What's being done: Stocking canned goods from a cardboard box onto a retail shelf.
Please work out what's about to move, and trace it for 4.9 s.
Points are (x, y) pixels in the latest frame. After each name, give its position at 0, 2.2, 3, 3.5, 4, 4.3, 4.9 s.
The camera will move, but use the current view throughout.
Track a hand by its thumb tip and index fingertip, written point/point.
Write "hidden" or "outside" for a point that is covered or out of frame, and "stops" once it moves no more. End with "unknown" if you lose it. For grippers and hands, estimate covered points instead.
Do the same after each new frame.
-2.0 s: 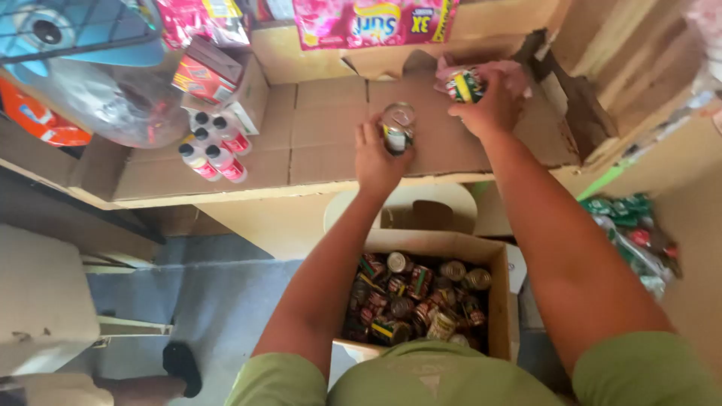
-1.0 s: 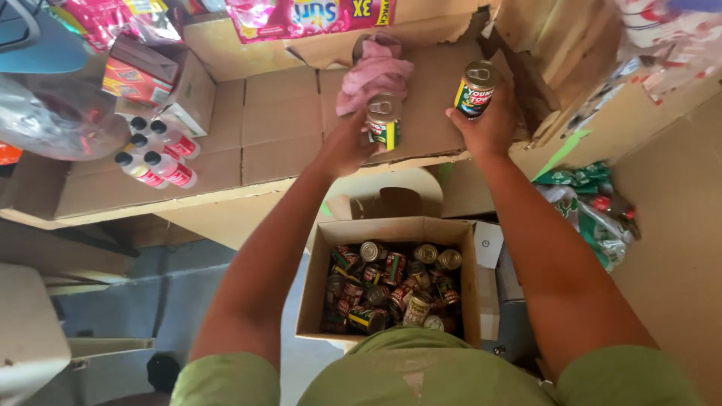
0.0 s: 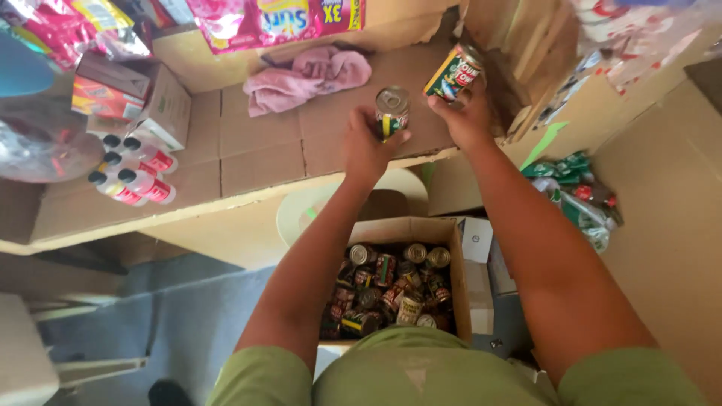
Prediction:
white-labelled can: (408, 309) (408, 309) (401, 292) (409, 250) (426, 262) (430, 284) hidden
left hand: (409, 135)/(374, 111) (431, 177)/(433, 168) (360, 309)/(363, 282) (380, 286)/(392, 277) (412, 304)/(423, 288) (391, 296)/(398, 293) (377, 240)/(353, 230)

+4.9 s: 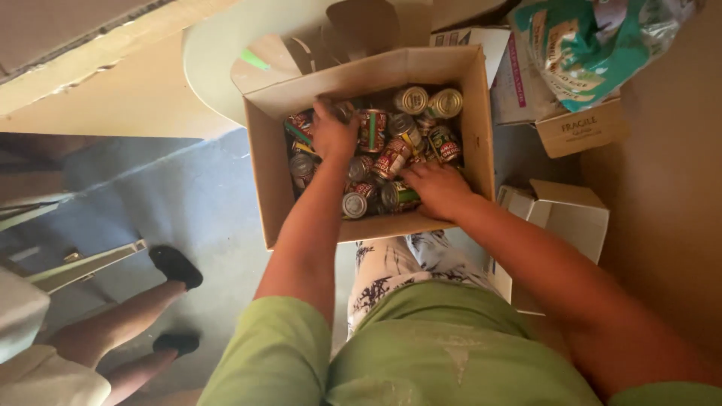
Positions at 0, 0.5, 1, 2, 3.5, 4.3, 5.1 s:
white-labelled can: hidden hidden (425, 194) (425, 194) (302, 155) outside outside
light green Fresca can: (400, 195) (396, 184) (405, 142) hidden outside stops
red Young's Town sardine can: (342, 114) (342, 153) (361, 156) hidden outside stops
red Young's Town sardine can: hidden hidden hidden hidden (275, 113) (119, 53) (202, 17)
left hand: (357, 113)/(322, 103) (354, 169)/(328, 147) (374, 175)/(346, 115) (353, 114)/(344, 89) (271, 163)/(263, 96) (186, 80)/(82, 23) (227, 80)/outside
right hand: (422, 210)/(404, 174) (406, 203)/(404, 169) (411, 152)/(415, 108) unknown

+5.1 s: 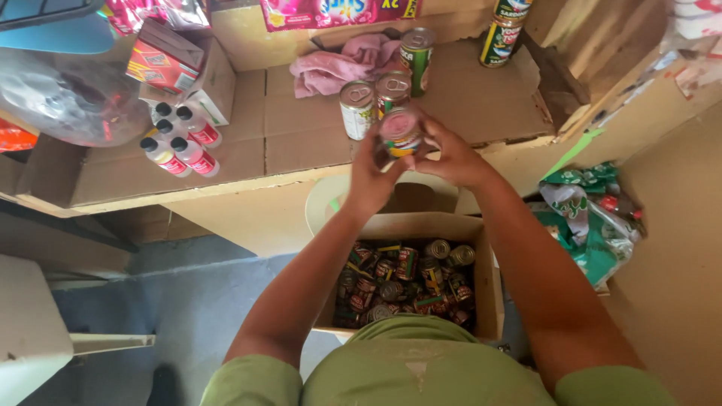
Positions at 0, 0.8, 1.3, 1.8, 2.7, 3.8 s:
red Young's Town sardine can: (393, 92) (384, 90) (404, 107) (410, 97) (429, 96) (441, 86)
red Young's Town sardine can: (400, 133) (464, 103) (491, 100) (475, 96) (462, 97) (451, 36)
left hand: (410, 156)/(386, 121) (397, 116)/(362, 81) (407, 131)/(386, 99) (396, 116)/(389, 90) (438, 117)/(412, 90) (443, 106)/(425, 76)
right hand: (412, 159)/(415, 105) (451, 136)/(480, 96) (480, 99)/(498, 66) (472, 124)/(477, 93) (452, 124)/(478, 87) (451, 104)/(470, 75)

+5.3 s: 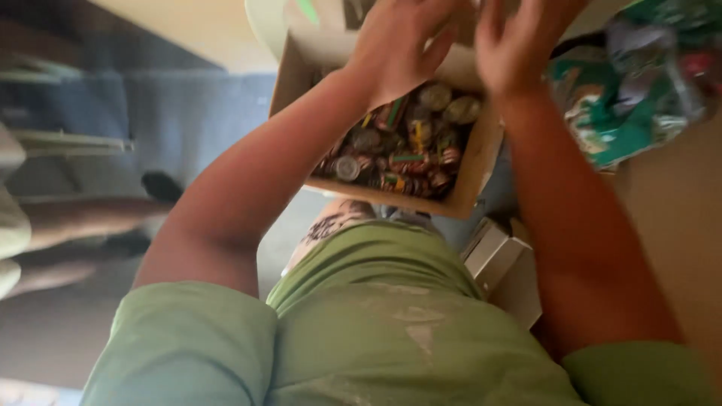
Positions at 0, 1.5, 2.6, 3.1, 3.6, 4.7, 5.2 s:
red Young's Town sardine can: hidden (344, 123) outside hidden hidden hidden hidden
green Young's Town sardine can: hidden (410, 139) outside hidden hidden hidden hidden
red Young's Town sardine can: hidden hidden hidden hidden (435, 165) (429, 155) (429, 141)
left hand: (435, 49)/(449, 24) (353, 138)/(337, 110) outside outside (347, 131)/(362, 100) (381, 144)/(379, 117) (373, 133)/(362, 109)
right hand: (480, 10)/outside (399, 159)/(410, 149) outside outside (406, 189)/(413, 157) (409, 172)/(419, 159) (414, 164)/(427, 151)

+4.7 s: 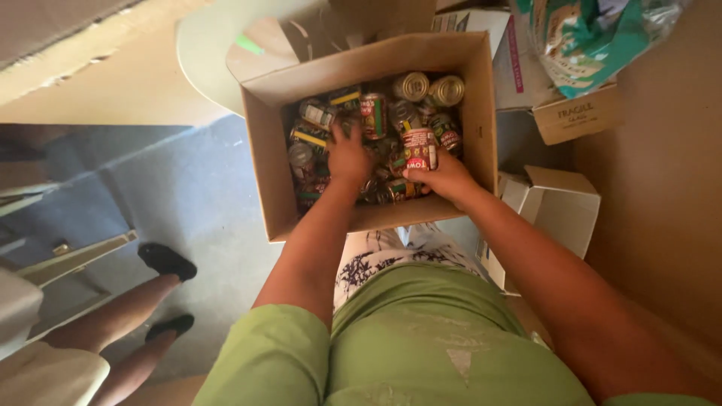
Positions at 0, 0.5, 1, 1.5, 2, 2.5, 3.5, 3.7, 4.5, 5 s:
green Young's Town sardine can: hidden (353, 149) (192, 12) outside outside outside outside outside outside outside
red Young's Town sardine can: (420, 150) (414, 139) outside outside outside outside outside stops
left hand: (369, 152)/(357, 126) (355, 149)/(337, 128) (231, 12)/outside outside outside outside outside outside outside outside
right hand: (405, 173)/(411, 155) (407, 165)/(416, 146) (387, 16)/outside outside outside outside outside outside outside outside

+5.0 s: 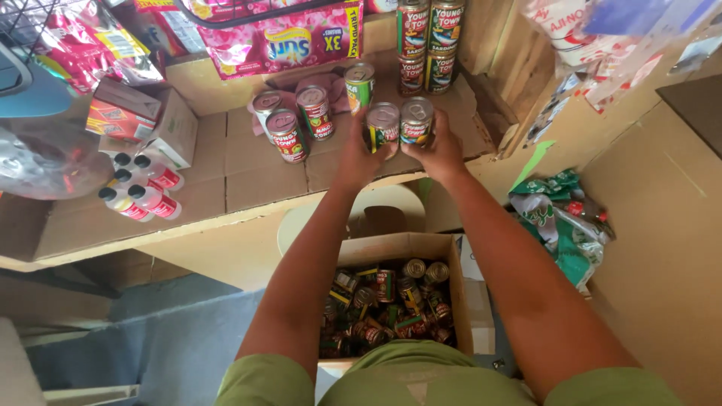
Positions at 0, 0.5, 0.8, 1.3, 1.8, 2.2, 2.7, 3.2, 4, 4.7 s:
red Young's Town sardine can: (316, 113) (316, 113) (316, 113) (316, 113) (316, 113) (316, 113) (316, 113) (299, 131) (397, 139) (424, 130)
green Young's Town sardine can: (382, 127) (400, 121) (401, 129) (411, 114) (450, 80) (438, 90) stops
green Young's Town sardine can: (416, 122) (432, 61) (407, 80) (414, 68) (459, 32) (447, 40) stops
red Young's Town sardine can: (287, 135) (287, 135) (287, 135) (287, 135) (287, 135) (287, 135) (269, 139) (270, 147) (335, 140) (360, 129)
left hand: (396, 144)/(372, 106) (402, 141)/(386, 106) (406, 142)/(391, 105) (410, 131)/(397, 102) (446, 99)/(430, 70) (425, 131)/(420, 110) (292, 155)/(251, 145) (294, 161)/(247, 143) (350, 160)/(319, 135) (371, 149)/(341, 107)
right hand: (403, 146)/(426, 109) (416, 98)/(438, 58) (399, 115)/(423, 63) (447, 128)/(452, 101) (447, 135)/(456, 92) (443, 138)/(446, 107) (404, 142)/(401, 124) (302, 137)/(270, 95) (397, 166)/(400, 137) (404, 151)/(428, 115)

